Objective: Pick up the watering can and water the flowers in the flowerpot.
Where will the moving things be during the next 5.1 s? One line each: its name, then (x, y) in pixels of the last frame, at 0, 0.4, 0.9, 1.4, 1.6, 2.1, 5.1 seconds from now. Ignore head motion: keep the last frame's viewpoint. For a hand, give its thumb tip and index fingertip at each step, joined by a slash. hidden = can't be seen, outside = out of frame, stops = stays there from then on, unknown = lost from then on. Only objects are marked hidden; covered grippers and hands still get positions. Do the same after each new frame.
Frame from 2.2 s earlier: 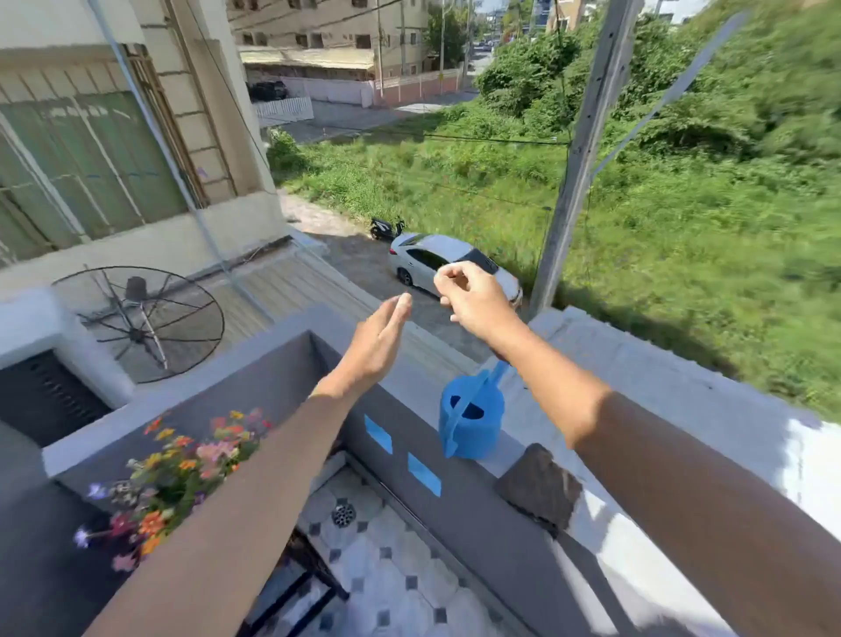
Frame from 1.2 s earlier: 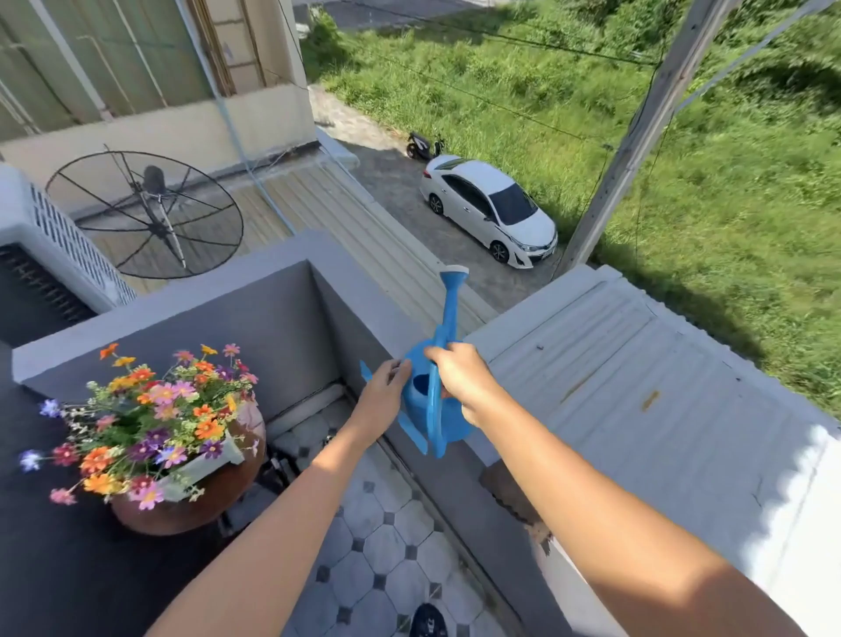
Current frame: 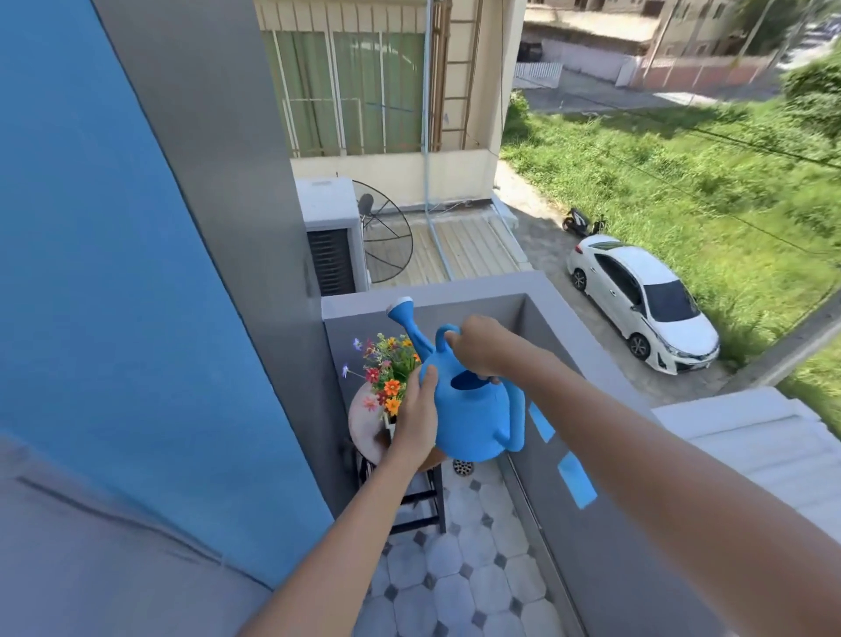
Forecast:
blue watering can: (470, 405) (474, 418) (473, 415) (515, 412) (537, 420) (551, 424) (571, 444)
left hand: (434, 366)/(446, 361) (434, 374)/(451, 381) (429, 371)/(451, 385) (480, 361)/(500, 385) (498, 367)/(517, 386) (511, 366)/(526, 389) (530, 378)/(540, 409)
right hand: (472, 343)/(467, 348) (470, 344)/(468, 347) (454, 335)/(464, 334) (495, 336)/(510, 342) (522, 340)/(535, 361) (525, 341)/(538, 345) (549, 354)/(568, 360)

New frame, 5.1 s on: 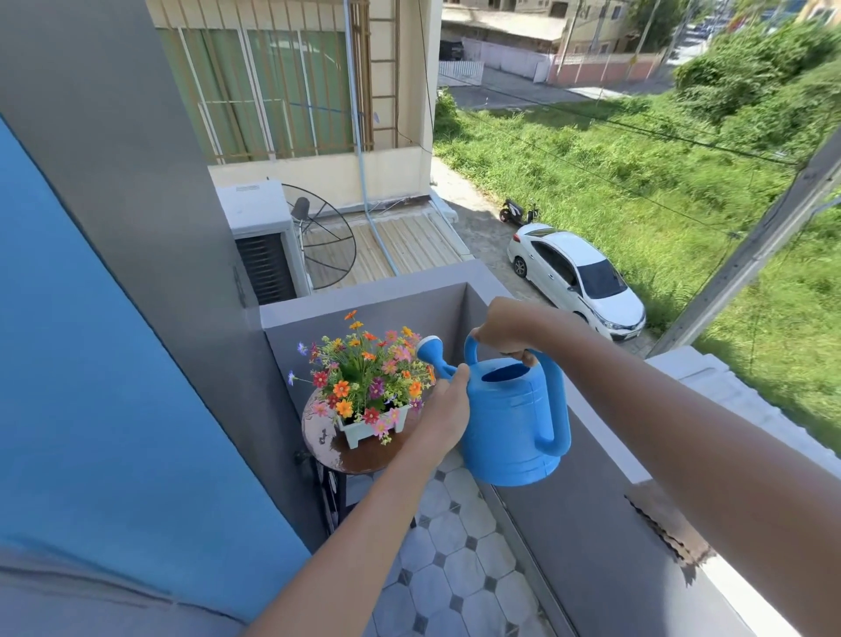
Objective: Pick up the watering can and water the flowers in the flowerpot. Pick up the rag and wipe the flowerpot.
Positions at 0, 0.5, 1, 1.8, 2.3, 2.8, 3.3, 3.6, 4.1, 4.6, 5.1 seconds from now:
blue watering can: (507, 418) (472, 402) (435, 393) (504, 393) (603, 392) stops
brown rag: (669, 521) (669, 521) (669, 521) (669, 521) (669, 521) (669, 521) (669, 521) (669, 521) (671, 521) (635, 486) (499, 411)
left hand: (467, 361)/(480, 390) (434, 350)/(450, 375) (401, 349)/(412, 367) (494, 349)/(495, 360) (602, 362)/(590, 369) (606, 361)/(600, 365) (598, 364)/(592, 361) (676, 346)/(671, 342) (680, 493)/(660, 475) (659, 454)/(659, 464) (507, 373)/(516, 368)
right hand: (482, 336)/(499, 339) (441, 322)/(460, 332) (418, 315)/(428, 332) (525, 337)/(527, 355) (630, 349)/(623, 354) (634, 360)/(624, 362) (632, 358)/(620, 364) (689, 401)/(681, 392) (712, 524)/(711, 514) (662, 487)/(673, 492) (523, 396)/(505, 402)

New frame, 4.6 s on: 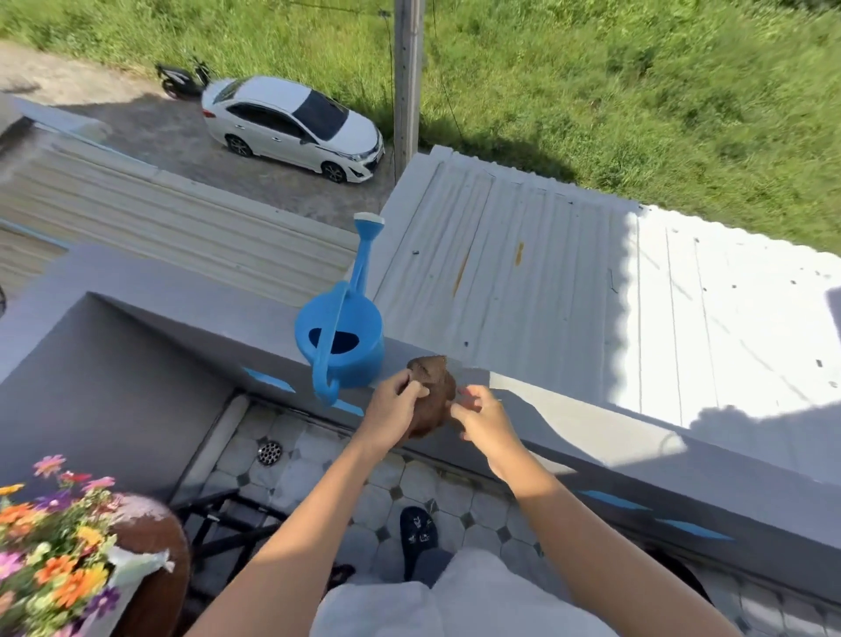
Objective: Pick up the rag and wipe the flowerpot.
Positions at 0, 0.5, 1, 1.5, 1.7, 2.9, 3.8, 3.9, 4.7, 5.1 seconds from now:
brown rag: (431, 394) (202, 500) (163, 561) (177, 562) (179, 547) outside outside outside outside outside
white flowerpot with colorful flowers: (63, 558) (63, 558) (63, 558) (74, 575) (76, 576) outside outside outside outside outside
left hand: (424, 387)/(430, 395) (168, 489)/(178, 470) (121, 601)/(142, 598) (100, 599)/(124, 592) (103, 594)/(112, 585) outside outside outside outside outside
right hand: (447, 403)/(459, 390) (227, 482)/(224, 485) (172, 543)/(173, 530) (186, 543)/(190, 535) (190, 521)/(198, 512) outside outside outside outside outside

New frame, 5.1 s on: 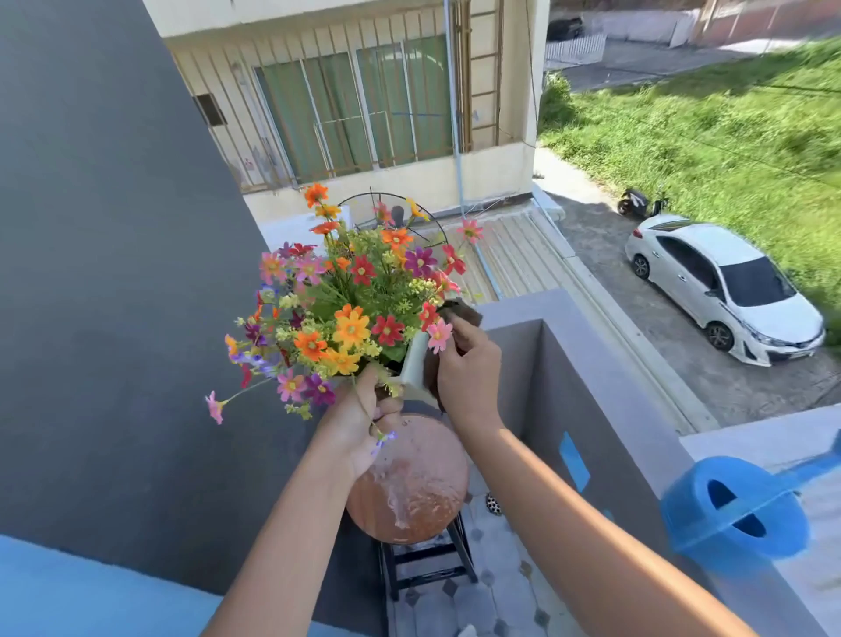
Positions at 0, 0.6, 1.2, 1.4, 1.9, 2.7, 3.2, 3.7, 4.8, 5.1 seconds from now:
brown rag: (447, 339) (460, 338) (452, 369) (458, 336) (441, 351) (441, 358) (508, 343) (506, 377) (450, 400) (446, 376)
white flowerpot with colorful flowers: (363, 315) (365, 312) (360, 299) (376, 302) (368, 297) (368, 302) (392, 305) (403, 312) (387, 318) (367, 315)
left hand: (386, 377)/(388, 385) (380, 377)/(385, 379) (378, 364)/(381, 367) (398, 368)/(401, 373) (392, 360)/(393, 363) (391, 365)/(394, 368) (363, 371)/(367, 383) (354, 357)/(342, 369) (427, 364)/(433, 380) (404, 370)/(413, 383)
right hand: (442, 327)/(436, 320) (471, 308)/(471, 327) (451, 356)/(447, 349) (467, 307)/(457, 310) (434, 343)/(427, 337) (447, 299)/(442, 292) (477, 280)/(476, 295) (467, 314)/(478, 340) (437, 362)/(441, 357) (418, 365)/(436, 319)

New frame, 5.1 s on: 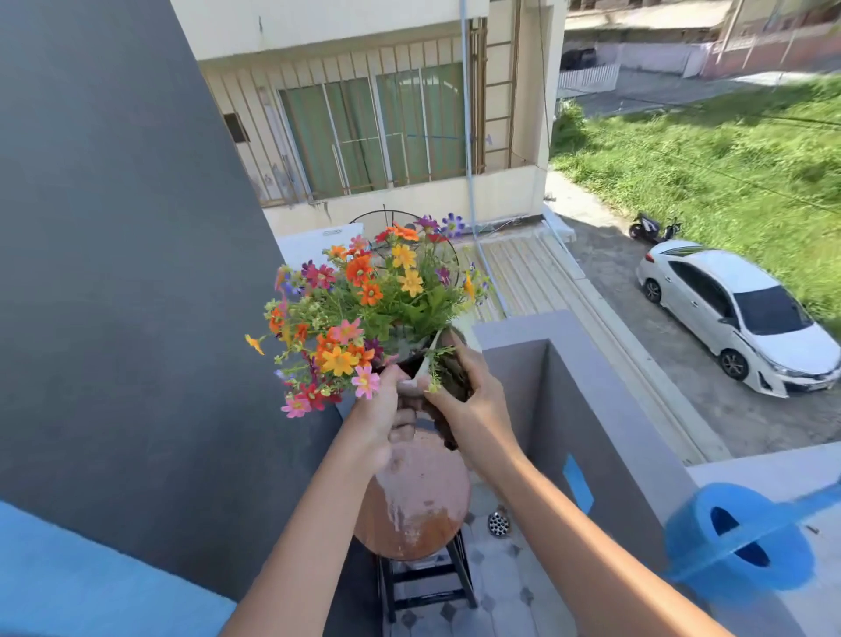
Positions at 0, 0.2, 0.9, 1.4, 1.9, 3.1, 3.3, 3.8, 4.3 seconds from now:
brown rag: (448, 387) (458, 369) (432, 363) (436, 363) (445, 365) (503, 311) (503, 347) (455, 364) (507, 328)
white flowerpot with colorful flowers: (374, 326) (368, 323) (364, 313) (371, 309) (384, 309) (393, 313) (396, 313) (372, 300) (370, 319)
left hand: (408, 381)/(416, 393) (401, 377)/(403, 388) (389, 367)/(390, 376) (398, 365)/(400, 379) (410, 367)/(417, 381) (416, 376)/(424, 387) (409, 373)/(419, 381) (402, 360)/(408, 374) (363, 377)/(360, 391)
right hand: (422, 375)/(440, 332) (433, 379)/(446, 330) (426, 394)/(420, 364) (442, 367)/(440, 349) (447, 360)/(444, 341) (505, 296)/(498, 303) (510, 329)/(501, 335) (443, 387)/(442, 373) (512, 300)/(508, 295)

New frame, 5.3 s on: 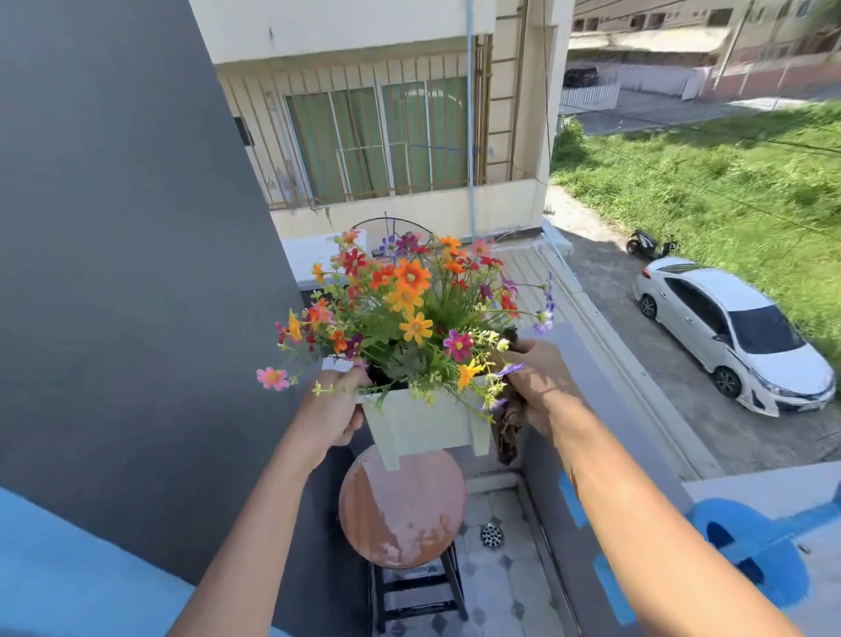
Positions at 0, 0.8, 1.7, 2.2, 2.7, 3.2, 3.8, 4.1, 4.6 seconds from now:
brown rag: (509, 419) (456, 417) (458, 345) (436, 390) (478, 344) (467, 330) (449, 386) (441, 348) (437, 359)
white flowerpot with colorful flowers: (415, 348) (399, 322) (371, 316) (379, 311) (375, 312) (370, 313) (364, 302) (374, 300) (374, 297)
left hand: (365, 376)/(354, 394) (417, 393)/(426, 406) (390, 381)/(399, 406) (389, 376)/(392, 392) (393, 380)/(396, 394) (394, 383)/(404, 398) (384, 369)/(391, 380) (396, 365)/(403, 376) (394, 363)/(401, 373)
right hand: (477, 354)/(481, 358) (455, 368)/(456, 359) (437, 349)/(440, 342) (425, 394)/(424, 377) (470, 333)/(469, 324) (463, 324)/(465, 312) (445, 402)/(438, 387) (438, 367)/(435, 349) (438, 372)/(429, 357)

